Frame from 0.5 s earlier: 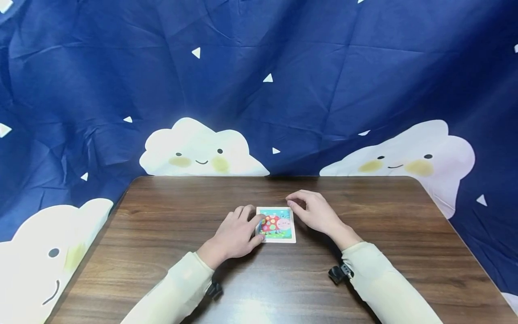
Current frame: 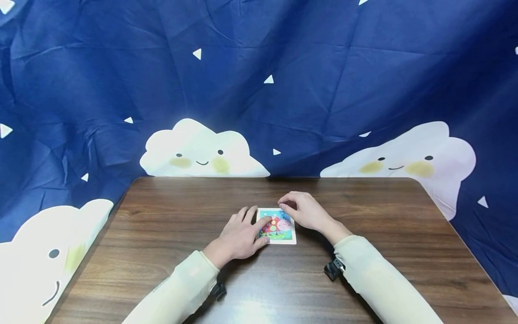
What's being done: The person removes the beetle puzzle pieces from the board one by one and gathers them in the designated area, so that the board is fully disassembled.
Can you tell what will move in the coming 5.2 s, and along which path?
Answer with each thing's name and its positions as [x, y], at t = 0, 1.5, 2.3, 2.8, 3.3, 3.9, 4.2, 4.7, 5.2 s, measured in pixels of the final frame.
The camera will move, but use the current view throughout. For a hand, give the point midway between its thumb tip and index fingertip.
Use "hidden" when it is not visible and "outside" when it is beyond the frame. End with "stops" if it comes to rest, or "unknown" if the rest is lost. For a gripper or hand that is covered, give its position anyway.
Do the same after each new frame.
turquoise corner puzzle piece: [265, 214] [265, 214] [265, 214] [265, 214] [265, 214] [265, 214] [265, 213] [266, 211] [279, 204]
right hand: [285, 205] [272, 211] [270, 212] [270, 213] [271, 211] [271, 210] [272, 209] [272, 206] [285, 200]

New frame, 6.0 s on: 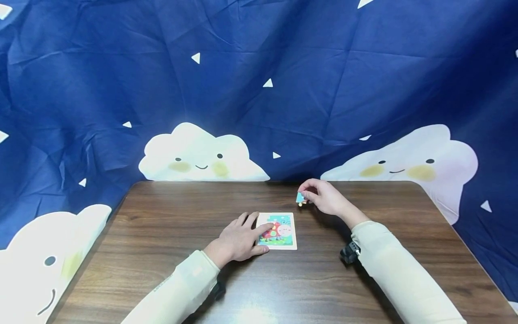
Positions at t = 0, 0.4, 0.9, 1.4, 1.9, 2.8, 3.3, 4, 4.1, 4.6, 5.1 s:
left hand: [277, 237] [277, 236] [277, 236] [277, 236] [277, 236] [277, 237] [278, 235] [288, 234] stops
right hand: [307, 193] [312, 193] [312, 194] [309, 193] [310, 196] [307, 200] [307, 197] [294, 202] [292, 202] [284, 208] [279, 216]

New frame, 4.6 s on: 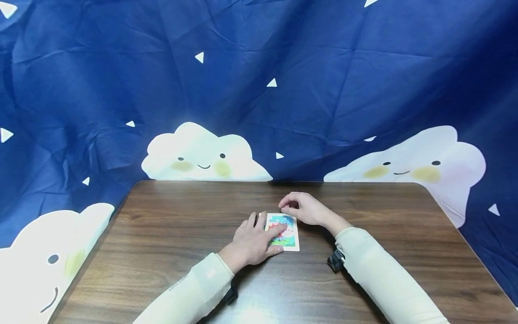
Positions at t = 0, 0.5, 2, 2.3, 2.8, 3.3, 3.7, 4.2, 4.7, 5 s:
turquoise edge puzzle piece with two side tabs: [278, 220] [278, 220] [276, 219] [276, 219] [274, 218] [276, 219] [277, 216] [285, 210] [294, 205] [300, 203]
right hand: [287, 209] [281, 217] [280, 217] [280, 217] [280, 216] [281, 216] [282, 210] [290, 205] [301, 201] [306, 200]

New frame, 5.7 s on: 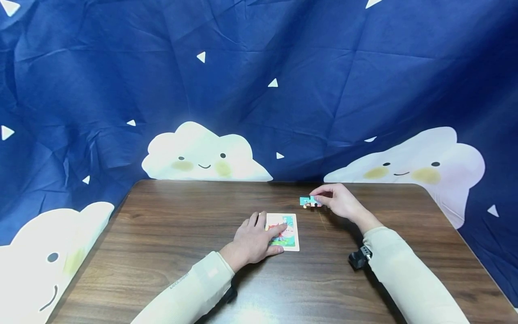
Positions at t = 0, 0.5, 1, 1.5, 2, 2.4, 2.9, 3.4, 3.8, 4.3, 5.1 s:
right hand: [319, 197] [323, 197] [324, 197] [324, 198] [324, 200] [324, 198] [315, 198] [302, 209] [296, 215] [293, 222] [291, 223]

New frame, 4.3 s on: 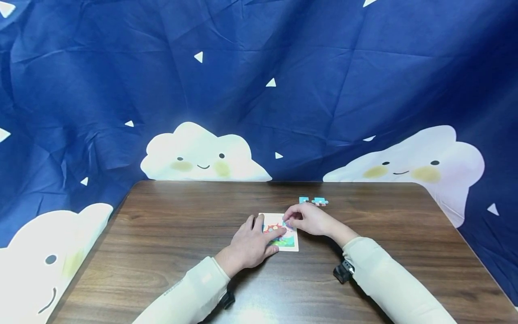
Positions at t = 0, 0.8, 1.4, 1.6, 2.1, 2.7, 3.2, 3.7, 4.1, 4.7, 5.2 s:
turquoise and pink corner puzzle piece: [288, 221] [287, 222] [288, 220] [288, 218] [288, 218] [290, 217] [294, 216] [302, 212] [311, 210] [326, 205] [334, 203]
right hand: [292, 222] [291, 223] [291, 224] [290, 222] [290, 219] [293, 214] [298, 211] [306, 208] [314, 206] [330, 200] [337, 198]

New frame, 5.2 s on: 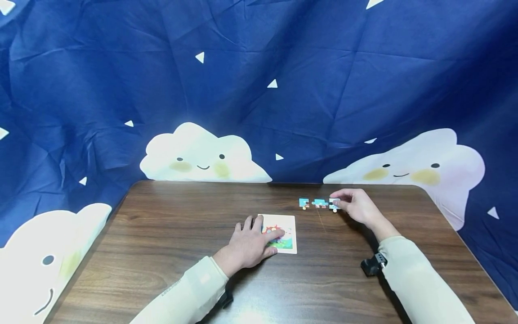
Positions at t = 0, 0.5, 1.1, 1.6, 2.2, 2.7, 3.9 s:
left hand: [286, 241] [286, 240] [287, 240] [286, 241] [286, 239] [283, 245] [279, 248]
right hand: [337, 199] [338, 200] [338, 200] [338, 203] [339, 199] [334, 202] [303, 211]

